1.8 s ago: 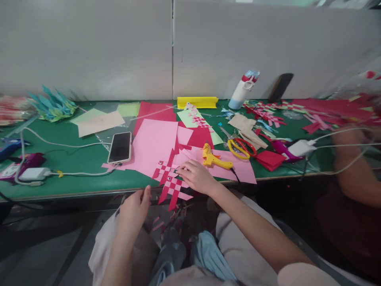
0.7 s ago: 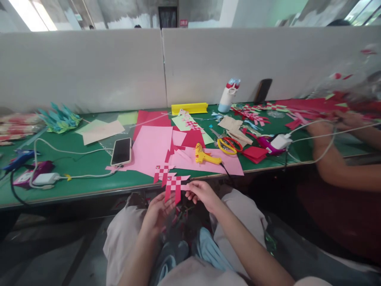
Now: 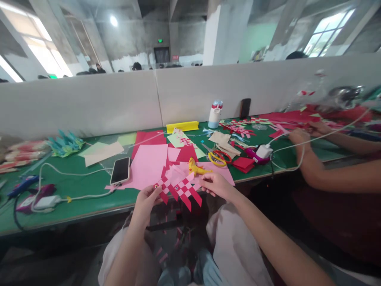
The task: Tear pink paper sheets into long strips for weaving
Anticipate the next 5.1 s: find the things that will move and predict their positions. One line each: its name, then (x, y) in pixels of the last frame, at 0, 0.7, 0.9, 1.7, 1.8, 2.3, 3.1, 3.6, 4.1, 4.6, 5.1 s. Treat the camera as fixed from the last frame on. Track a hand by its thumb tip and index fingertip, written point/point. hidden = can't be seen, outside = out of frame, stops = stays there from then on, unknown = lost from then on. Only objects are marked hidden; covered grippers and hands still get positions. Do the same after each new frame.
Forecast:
red and pink woven paper fish: (186, 190) (187, 142) stops
red and pink woven paper fish: (163, 188) hidden hidden (173, 144) stops
yellow hot glue gun: (198, 168) (198, 168) (198, 168) (196, 169) (196, 170) (198, 162) (198, 158) stops
red paper strip scraps: (166, 168) (166, 168) (166, 168) (166, 168) (166, 168) (166, 168) (166, 168) (166, 168) (169, 167) (170, 164) (169, 160)
small pink paper strip: hidden hidden hidden hidden hidden (176, 166) (175, 166) (183, 163) (175, 160) (172, 158) (170, 157)
right hand: (196, 181)/(201, 186) (191, 143)/(192, 144) (189, 142)/(190, 141) (192, 162)/(194, 160) (198, 168)/(200, 163) (205, 165)/(203, 161) (177, 170)/(179, 170) (187, 165)/(188, 169) (173, 164)/(179, 166) (173, 164)/(178, 165) (169, 159)/(174, 159)

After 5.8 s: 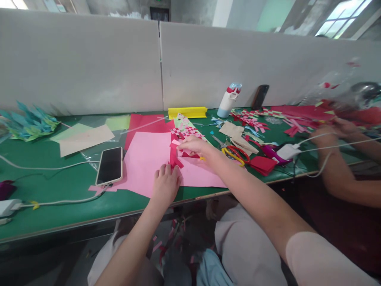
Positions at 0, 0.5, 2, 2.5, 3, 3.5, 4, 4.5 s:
smartphone in a light case: (110, 166) (110, 166) (110, 166) (110, 166) (110, 166) (109, 166) (113, 165) (109, 158)
red paper strip scraps: (174, 157) (176, 164) (173, 176) (172, 180) (177, 202) hidden hidden hidden
small pink paper strip: (176, 143) hidden hidden (189, 202) hidden hidden hidden hidden
left hand: (179, 176)/(178, 168) (182, 177)/(180, 168) (179, 200)/(176, 181) (177, 206)/(177, 187) (177, 220)/(184, 211) (123, 185)/(121, 175) (101, 172)/(97, 169) (99, 169)/(102, 169)

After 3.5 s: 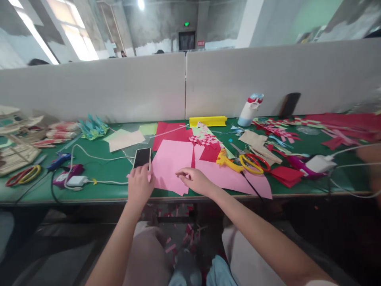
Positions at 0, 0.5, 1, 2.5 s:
smartphone in a light case: (142, 160) (143, 161) (142, 155) (142, 139)
left hand: (153, 174)/(151, 167) (136, 164)/(133, 162) (138, 160)/(138, 162) (125, 160)/(124, 152)
right hand: (180, 177)/(175, 176) (151, 170)/(149, 162) (157, 164)/(155, 159) (174, 151)/(166, 147)

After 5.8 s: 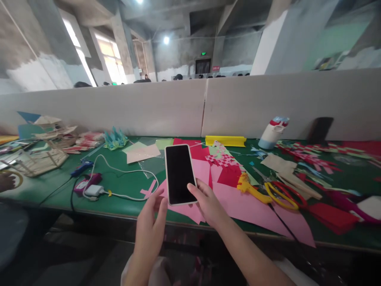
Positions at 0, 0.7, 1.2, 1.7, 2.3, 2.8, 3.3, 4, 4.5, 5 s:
smartphone in a light case: (180, 174) (161, 181) (152, 184) stops
rectangular pink paper sheet: (198, 179) (198, 179) (198, 179) (198, 179) (204, 187) (211, 208) (225, 217) (283, 280) (236, 220) (217, 209)
right hand: (188, 184)/(184, 187) (186, 192)/(186, 203) (223, 195)/(224, 206) (229, 212)/(225, 209) (235, 215)/(229, 212) (218, 201)/(214, 207) (232, 218)/(232, 216) (283, 262)/(277, 256) (270, 211)/(262, 213) unknown

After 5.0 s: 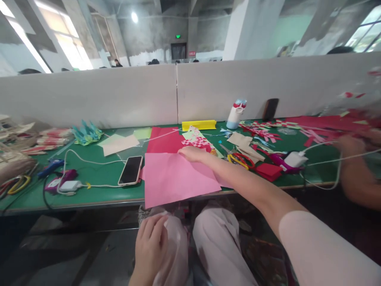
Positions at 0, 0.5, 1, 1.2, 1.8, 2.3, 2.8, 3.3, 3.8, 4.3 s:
rectangular pink paper sheet: (181, 174) (177, 175) (177, 173) (177, 172) (180, 172) (180, 171) (178, 172) (176, 169) stops
left hand: (160, 226)/(168, 217) (159, 204)/(163, 197) (159, 197)/(162, 194) (158, 197)/(162, 194) (158, 211)/(161, 200) (171, 210)/(171, 193) (170, 209)/(168, 194) (168, 201)/(162, 187) (166, 200)/(159, 187) (164, 200)/(158, 186)

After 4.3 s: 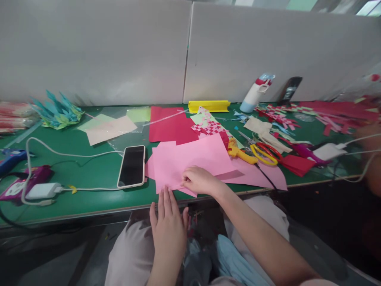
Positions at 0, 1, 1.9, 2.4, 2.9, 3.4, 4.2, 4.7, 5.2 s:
right hand: (182, 184)/(186, 185) (173, 186)/(178, 186) (175, 186)/(179, 186) (182, 185)/(187, 185) (183, 185)/(189, 186) (182, 186)/(189, 187) (183, 187)/(191, 187) (190, 184)/(198, 185) (190, 184)/(198, 186)

